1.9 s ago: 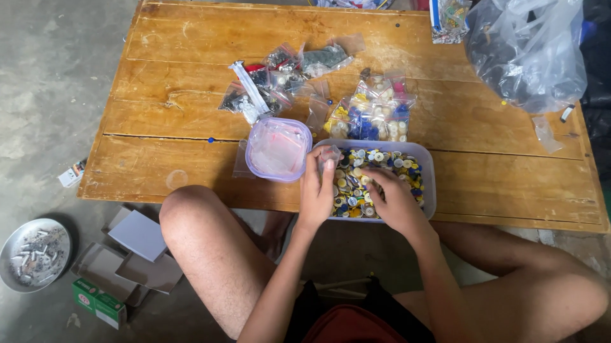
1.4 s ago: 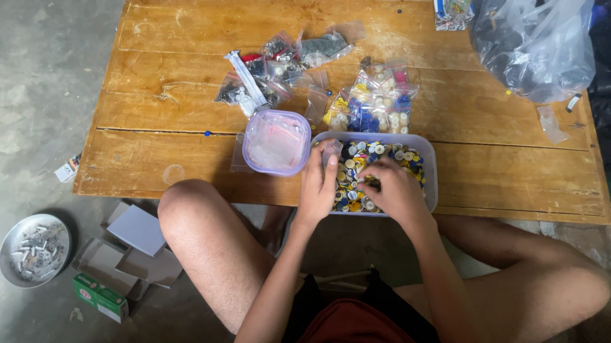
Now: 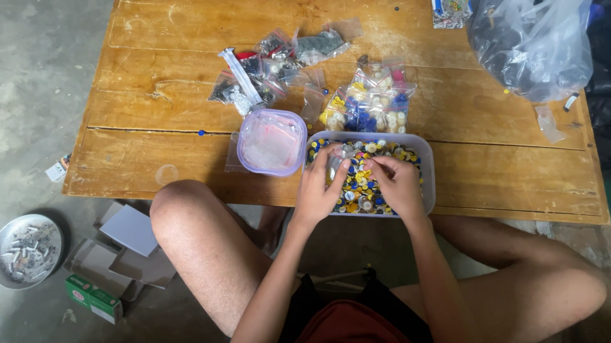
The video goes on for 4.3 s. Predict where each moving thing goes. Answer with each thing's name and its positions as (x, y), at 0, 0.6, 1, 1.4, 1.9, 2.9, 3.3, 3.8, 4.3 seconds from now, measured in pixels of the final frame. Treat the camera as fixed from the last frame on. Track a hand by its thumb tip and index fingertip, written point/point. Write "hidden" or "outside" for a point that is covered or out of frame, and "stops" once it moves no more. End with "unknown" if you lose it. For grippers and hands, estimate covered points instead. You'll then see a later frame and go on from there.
small clear zip bag of yellow buttons: (339, 160) (342, 164) (335, 165) (355, 136) (345, 136) (348, 134) (351, 140) (356, 141) (357, 139)
left hand: (346, 160)/(341, 146) (345, 165)/(344, 150) (344, 158)/(340, 145) (369, 135)/(366, 125) (350, 130)/(355, 133) (362, 131)/(361, 127) (365, 139)/(362, 129) (362, 150)/(366, 120) (370, 150)/(369, 123)
right hand: (371, 162)/(365, 162) (364, 169)/(358, 169) (417, 142)/(416, 140) (437, 118)/(436, 131) (388, 163)/(383, 161) (374, 175)/(371, 170) (375, 167)/(373, 161) (374, 160)/(372, 148) (381, 155)/(380, 143)

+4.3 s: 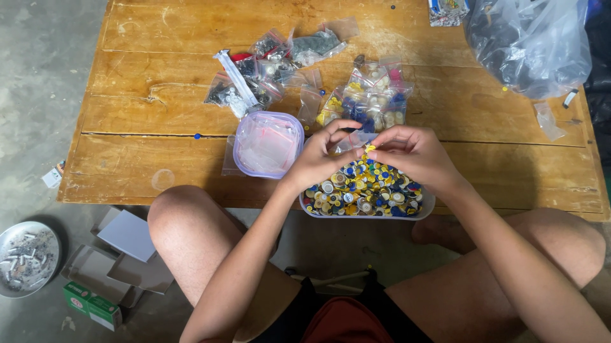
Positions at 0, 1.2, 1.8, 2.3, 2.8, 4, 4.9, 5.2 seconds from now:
small clear zip bag of yellow buttons: (349, 143) (332, 131) (331, 133) (331, 134) (333, 133) (340, 139) (349, 148) (349, 154)
left hand: (362, 153)/(361, 126) (341, 122)/(343, 124) (344, 125)/(347, 127) (346, 127)/(347, 126) (347, 127)/(348, 126) (359, 148)/(360, 140) (365, 149)/(368, 140) (374, 167)/(365, 154)
right hand: (374, 158)/(372, 146) (367, 166)/(368, 163) (372, 156)/(376, 156) (369, 162)/(368, 155) (367, 164)/(367, 156) (366, 149)/(361, 145) (377, 140)/(372, 137) (370, 148)/(364, 145)

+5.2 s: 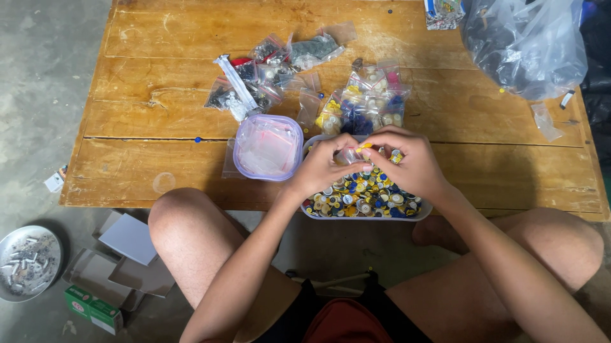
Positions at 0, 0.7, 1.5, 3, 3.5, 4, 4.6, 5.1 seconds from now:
small clear zip bag of yellow buttons: (347, 156) (346, 156) (330, 152) (353, 157) (352, 153) (348, 151) (350, 147) (326, 152)
small yellow button: hidden hidden hidden (368, 145) (379, 130) (368, 140) hidden hidden
left hand: (373, 169)/(364, 156) (368, 167)/(361, 153) (327, 122)/(338, 121) (365, 151)/(359, 160) (361, 159)/(355, 146) (365, 161)/(358, 142) (366, 153)/(357, 140) (320, 121)/(330, 123)
right hand: (368, 150)/(362, 147) (366, 151)/(352, 146) (378, 177)/(378, 172) (374, 148)/(367, 142) (387, 134)/(374, 129) (380, 142)/(372, 136) (386, 141)/(374, 127) (369, 170)/(364, 169)

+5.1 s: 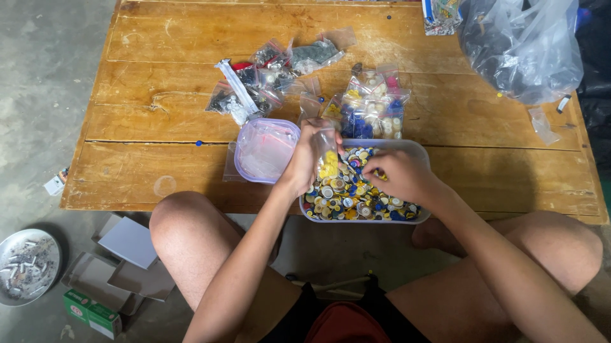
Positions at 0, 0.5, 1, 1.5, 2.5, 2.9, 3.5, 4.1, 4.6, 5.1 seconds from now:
small clear zip bag of yellow buttons: (327, 154) (321, 133) (327, 139) (332, 145) (346, 156) (343, 144) (334, 145) stops
left hand: (321, 123)/(331, 125) (321, 117)/(324, 112) (320, 110)/(338, 115) (331, 122)/(337, 127) (351, 133)/(359, 143) (342, 128)/(353, 134) (327, 116)/(347, 134) (324, 113)/(345, 129) (323, 113)/(343, 126) (327, 113)/(347, 133)
right hand: (370, 172)/(364, 171) (362, 175)/(360, 167) (343, 191)/(338, 185) (349, 182)/(348, 174) (371, 161)/(372, 161) (378, 168)/(378, 165) (372, 161)/(364, 159) (348, 180)/(347, 172) (344, 186)/(341, 184) (336, 192)/(333, 186)

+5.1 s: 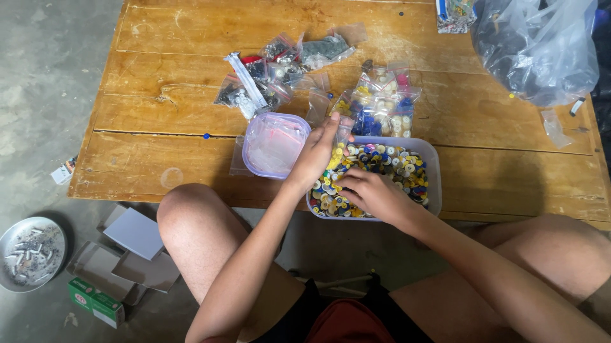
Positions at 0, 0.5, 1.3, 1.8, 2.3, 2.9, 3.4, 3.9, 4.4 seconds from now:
small clear zip bag of yellow buttons: (341, 139) (342, 135) (359, 148) (358, 150) (357, 153) (359, 153) (338, 134) stops
left hand: (335, 111)/(354, 133) (351, 119)/(353, 114) (377, 162)/(374, 127) (376, 165)/(376, 130) (376, 168)/(377, 133) (376, 164)/(378, 133) (328, 107)/(351, 120) (335, 112)/(342, 116) (338, 121)/(337, 119)
right hand: (341, 191)/(338, 185) (363, 166)/(356, 159) (383, 146)/(377, 134) (377, 155)/(375, 136) (376, 155)/(374, 137) (381, 149)/(374, 139) (375, 169)/(372, 162) (367, 179)/(363, 172) (368, 176)/(366, 176)

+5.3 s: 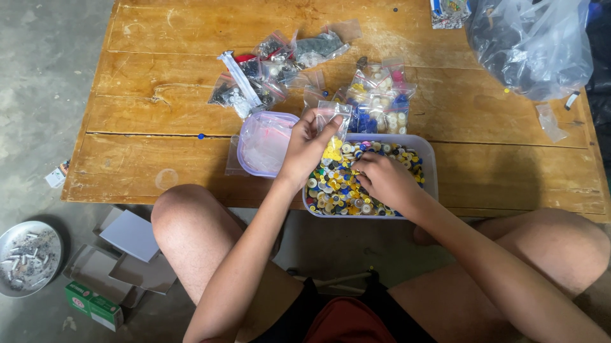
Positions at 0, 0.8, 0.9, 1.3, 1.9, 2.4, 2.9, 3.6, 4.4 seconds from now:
small clear zip bag of yellow buttons: (333, 131) (339, 135) (343, 136) (351, 138) (354, 146) (356, 148) (356, 143) (326, 121) (325, 121)
small yellow button: hidden hidden (367, 149) (371, 142) (377, 130) (368, 136) hidden hidden hidden
left hand: (336, 119)/(333, 117) (345, 128)/(340, 122) (353, 132)/(348, 123) (369, 149)/(364, 134) (372, 163)/(363, 142) (367, 163)/(365, 146) (370, 152)/(369, 135) (334, 109)/(325, 92) (328, 108)/(347, 117)
right hand: (359, 176)/(357, 169) (363, 158)/(362, 155) (373, 157)/(368, 153) (374, 150)/(368, 145) (382, 138)/(378, 130) (376, 139)/(371, 133) (381, 135)/(375, 127) (350, 168)/(348, 165) (353, 160)/(351, 158)

